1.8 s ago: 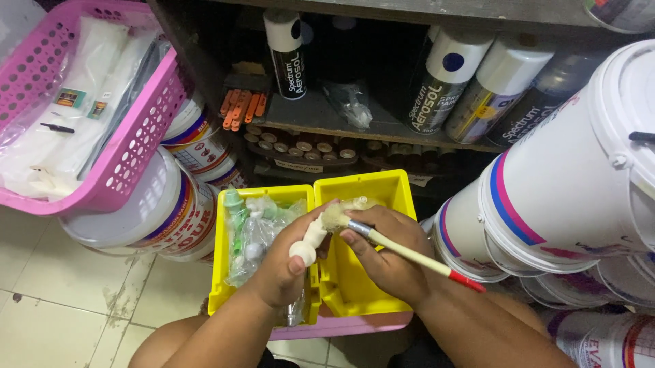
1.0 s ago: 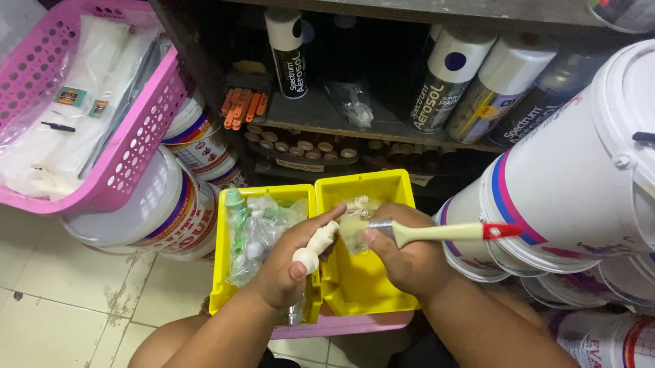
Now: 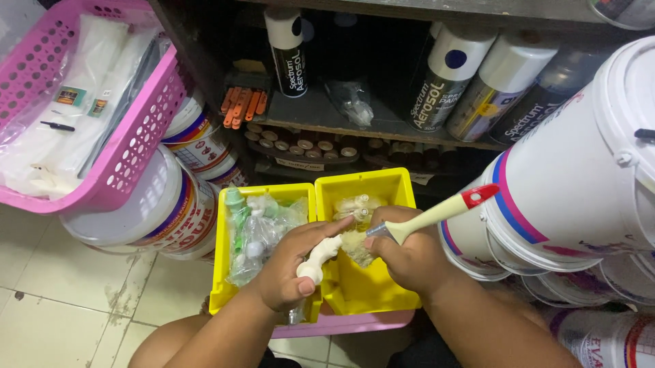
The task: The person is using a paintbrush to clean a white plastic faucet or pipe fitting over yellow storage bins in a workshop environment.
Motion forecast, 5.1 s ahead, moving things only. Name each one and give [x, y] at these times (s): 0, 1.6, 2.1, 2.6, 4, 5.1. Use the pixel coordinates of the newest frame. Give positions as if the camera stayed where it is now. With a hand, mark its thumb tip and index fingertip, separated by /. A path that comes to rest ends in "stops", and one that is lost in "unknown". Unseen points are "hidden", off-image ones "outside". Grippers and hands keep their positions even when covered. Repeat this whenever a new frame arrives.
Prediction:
white plastic faucet: [318, 257] [313, 239] [307, 241] [308, 243] [326, 238] [325, 236]
paintbrush with red-tipped cream handle: [420, 222] [383, 206] [375, 211] [377, 213] [417, 217] [403, 232]
left hand: [311, 281]/[352, 223] [302, 258]/[333, 221] [284, 273]/[324, 223] [286, 270]/[325, 220] [354, 263]/[324, 214] [345, 260]/[315, 211]
right hand: [366, 240]/[373, 245] [521, 364]/[472, 325] unknown

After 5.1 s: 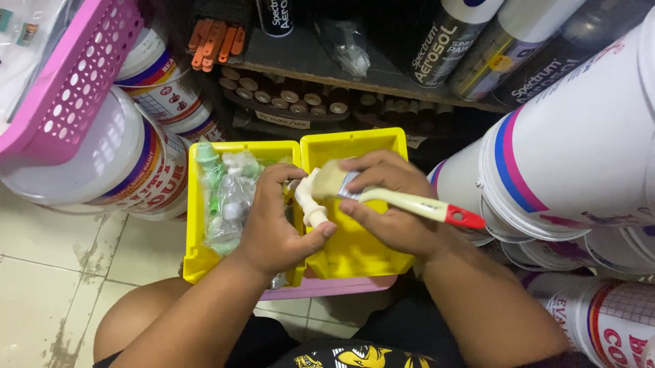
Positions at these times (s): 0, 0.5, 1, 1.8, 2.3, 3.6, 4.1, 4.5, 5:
white plastic faucet: [309, 200] [298, 194] [293, 189] stops
paintbrush with red-tipped cream handle: [397, 199] [400, 185] [380, 209] [378, 223] [381, 211] [381, 226] [388, 211] [389, 208] [379, 233]
left hand: [330, 227]/[299, 172] [291, 213]/[296, 176] [277, 206]/[293, 170] [284, 206]/[297, 171] [268, 205]/[294, 168] [253, 194]/[291, 161] [257, 198]/[290, 161] [261, 200]/[293, 162] [262, 200]/[300, 167]
right hand: [342, 193]/[354, 182] [344, 190]/[351, 181] [332, 214]/[334, 204] [331, 225]/[328, 215] [336, 213]/[333, 202] [334, 228]/[333, 219] [338, 216]/[337, 206] [341, 212]/[339, 202] [331, 233]/[331, 223]

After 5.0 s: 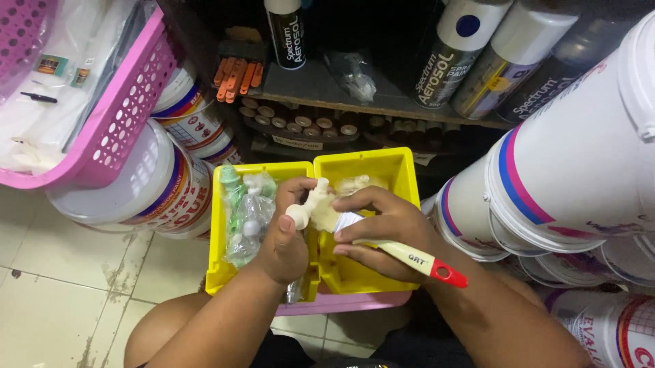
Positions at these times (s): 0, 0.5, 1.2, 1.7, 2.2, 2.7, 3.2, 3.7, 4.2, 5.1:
paintbrush with red-tipped cream handle: [387, 245] [397, 232] [395, 234] [385, 250] [383, 251] [390, 240] [391, 236] [388, 247] [395, 232] [397, 234]
right hand: [342, 246]/[341, 236] [350, 228]/[351, 221] [350, 234]/[348, 224] [344, 248]/[339, 242] [341, 250]/[336, 242] [346, 240]/[342, 230] [347, 235]/[341, 224] [342, 242]/[337, 233] [346, 235]/[345, 226] [350, 231]/[348, 223]

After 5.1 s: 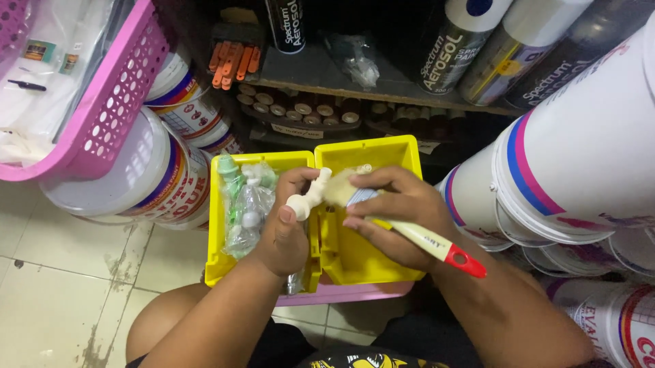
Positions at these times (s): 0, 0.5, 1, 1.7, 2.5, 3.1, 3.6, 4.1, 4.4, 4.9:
paintbrush with red-tipped cream handle: [401, 227] [396, 236] [399, 220] [397, 216] [387, 233] [388, 240] [386, 248] [385, 239] stops
right hand: [352, 224]/[350, 216] [345, 229]/[344, 221] [346, 221]/[345, 213] [347, 217]/[348, 209] [341, 227]/[338, 219] [338, 226]/[331, 214] [340, 230]/[329, 218] [342, 222]/[328, 207] stops

